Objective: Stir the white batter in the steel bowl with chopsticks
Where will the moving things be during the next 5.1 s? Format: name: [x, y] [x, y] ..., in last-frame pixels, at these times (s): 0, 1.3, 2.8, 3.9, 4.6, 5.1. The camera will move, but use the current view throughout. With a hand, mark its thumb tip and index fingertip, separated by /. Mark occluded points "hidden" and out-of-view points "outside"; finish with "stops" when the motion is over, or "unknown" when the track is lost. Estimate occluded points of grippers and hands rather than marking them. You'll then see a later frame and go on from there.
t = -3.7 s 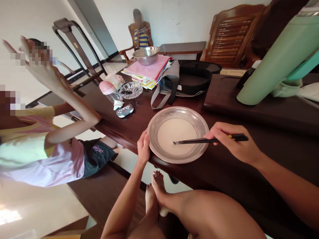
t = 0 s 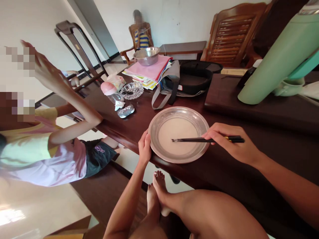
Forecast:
pair of black chopsticks: [208, 140] [216, 138] [207, 140] [212, 137] [211, 139] [212, 133]
right hand: [211, 133]/[208, 140] [214, 128]/[211, 137] [210, 133]/[207, 140] [215, 128]/[212, 136] stops

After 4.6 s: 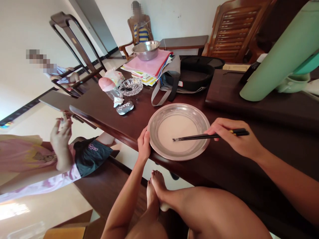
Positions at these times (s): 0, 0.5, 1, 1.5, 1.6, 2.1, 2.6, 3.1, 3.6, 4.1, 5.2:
pair of black chopsticks: [211, 136] [212, 130] [220, 135] [208, 137] [212, 131] [218, 137] [209, 133] [220, 138] [207, 134] [220, 135] [217, 137]

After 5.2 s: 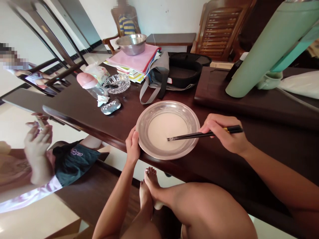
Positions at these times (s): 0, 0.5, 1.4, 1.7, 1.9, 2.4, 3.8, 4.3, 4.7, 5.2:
pair of black chopsticks: [205, 135] [198, 130] [200, 135] [206, 135] [207, 131] [199, 135] [196, 132] [205, 127] [206, 128] [194, 133]

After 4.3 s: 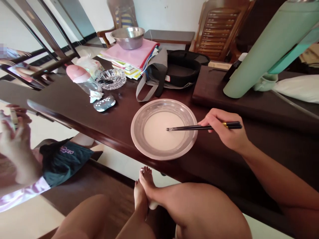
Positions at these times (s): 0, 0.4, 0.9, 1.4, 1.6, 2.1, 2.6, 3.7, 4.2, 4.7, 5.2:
pair of black chopsticks: [204, 127] [205, 128] [192, 133] [193, 127] [205, 132] [193, 130] [206, 131] [200, 134] [200, 129] [200, 135] [195, 131]
right hand: [205, 120]/[201, 129] [204, 119]/[201, 129] [200, 121]/[196, 130] [198, 123]/[195, 130] [204, 121]/[200, 131] [200, 125]/[196, 132] [203, 122]/[199, 132] [203, 124]/[198, 133] [203, 123]/[199, 132] [201, 125]/[198, 134] [200, 127]/[196, 134]

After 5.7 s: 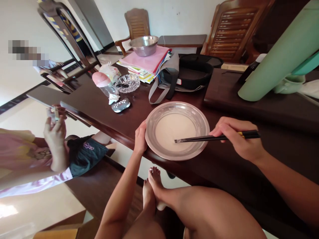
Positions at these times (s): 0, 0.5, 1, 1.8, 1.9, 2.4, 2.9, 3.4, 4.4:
pair of black chopsticks: [217, 138] [208, 133] [215, 138] [208, 135] [215, 132] [205, 137] [213, 132] [209, 138] [204, 134]

